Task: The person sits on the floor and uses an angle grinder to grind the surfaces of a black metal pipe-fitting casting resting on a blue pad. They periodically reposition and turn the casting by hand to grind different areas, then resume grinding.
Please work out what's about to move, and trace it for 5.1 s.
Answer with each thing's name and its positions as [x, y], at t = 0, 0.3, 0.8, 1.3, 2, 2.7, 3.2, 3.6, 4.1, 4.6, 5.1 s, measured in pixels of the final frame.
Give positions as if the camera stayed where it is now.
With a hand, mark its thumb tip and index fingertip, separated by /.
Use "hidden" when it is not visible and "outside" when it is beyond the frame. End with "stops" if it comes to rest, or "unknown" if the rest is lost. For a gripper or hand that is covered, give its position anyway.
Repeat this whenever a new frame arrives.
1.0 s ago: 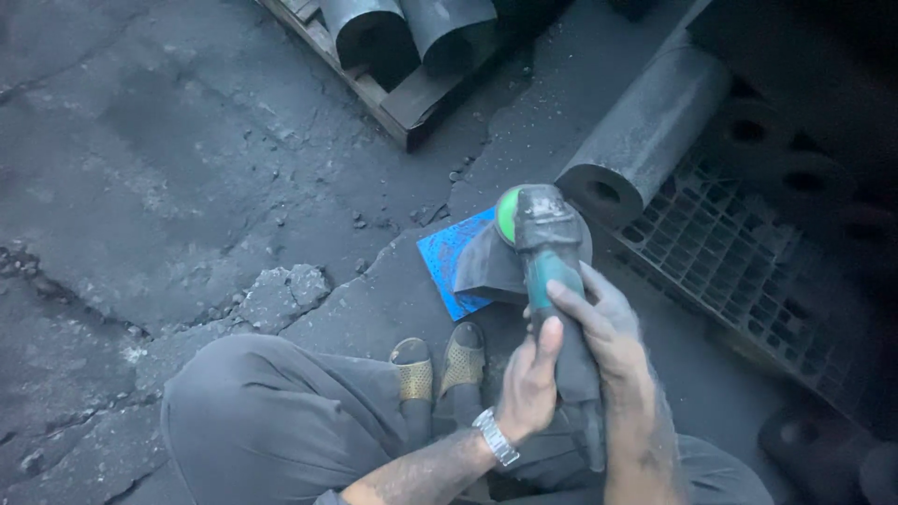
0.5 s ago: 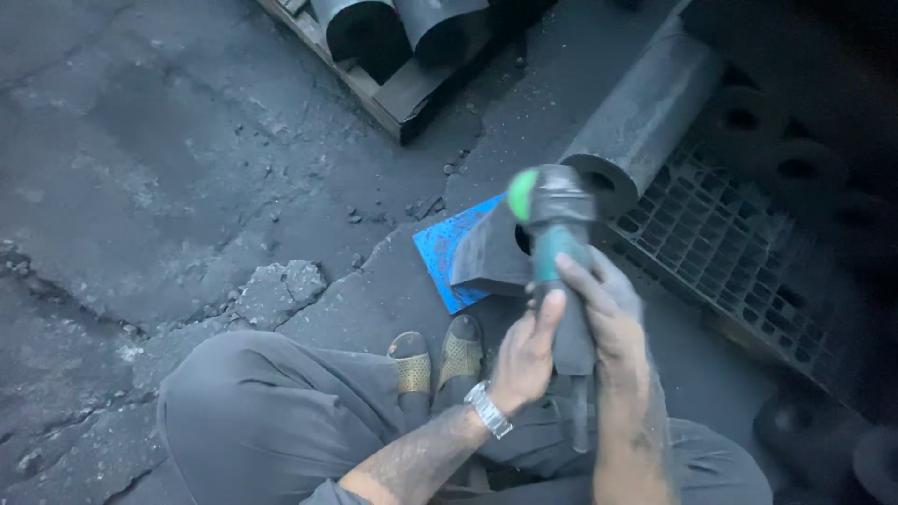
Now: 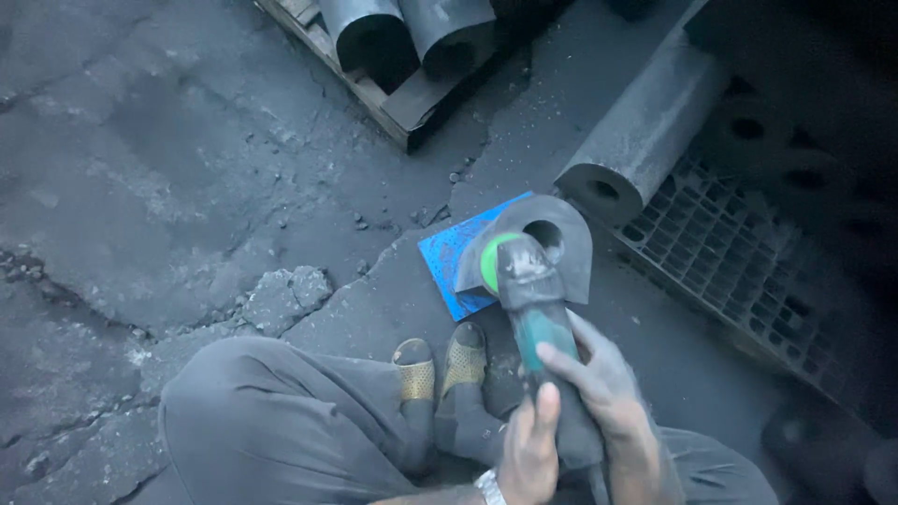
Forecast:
teal angle grinder with green disc: [544, 337] [559, 289] [576, 288] [571, 288] [601, 298] [588, 282] [576, 271] [680, 366] [693, 403] [643, 391] [636, 373]
black D-shaped casting with bore: [522, 250] [522, 250] [522, 250] [522, 250] [522, 250] [522, 250] [522, 250] [522, 250] [552, 258] [561, 262] [553, 264]
left hand: [543, 393]/[566, 395] [554, 331]/[566, 330] [568, 336]/[584, 331] [563, 329]/[580, 324] [586, 342]/[590, 349] [562, 343]/[583, 315] [559, 309]/[569, 328] [605, 338]/[565, 289] [555, 317]/[566, 244] [505, 288]/[548, 275] [498, 289]/[543, 263]
right hand: [542, 353]/[538, 317] [560, 290]/[549, 280] [576, 295]/[566, 284] [571, 292]/[562, 279] [606, 296]/[590, 287] [597, 283]/[581, 273] [582, 274]/[568, 264] [698, 372]/[671, 343] [715, 415]/[689, 376] [651, 402]/[633, 373] [637, 377]/[626, 356]

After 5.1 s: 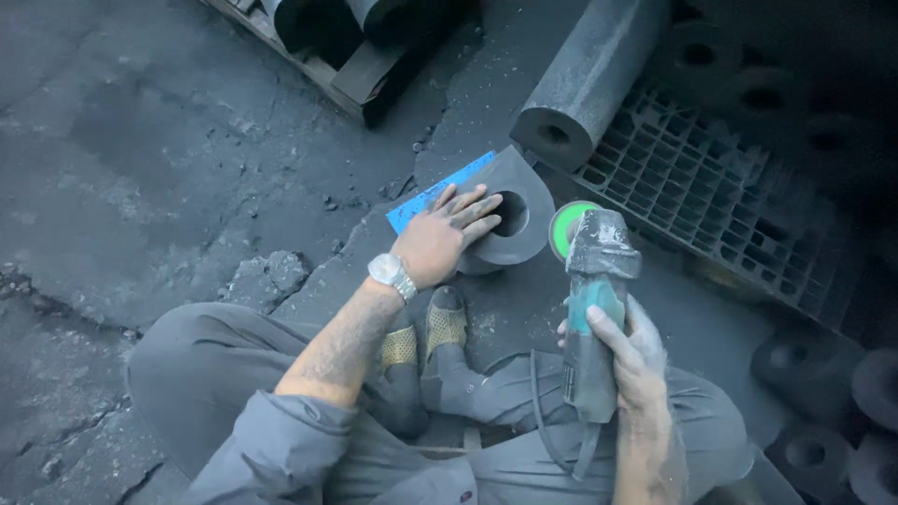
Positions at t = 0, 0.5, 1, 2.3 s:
teal angle grinder with green disc: [593, 307] [581, 315] [566, 328] [578, 349]
left hand: [459, 248]/[497, 217] [560, 370]/[570, 373] [560, 385]/[547, 359] [568, 420]/[548, 378]
right hand: [591, 309]/[586, 295] [576, 320]/[578, 300] [555, 333]/[555, 317] [565, 359]/[566, 340]

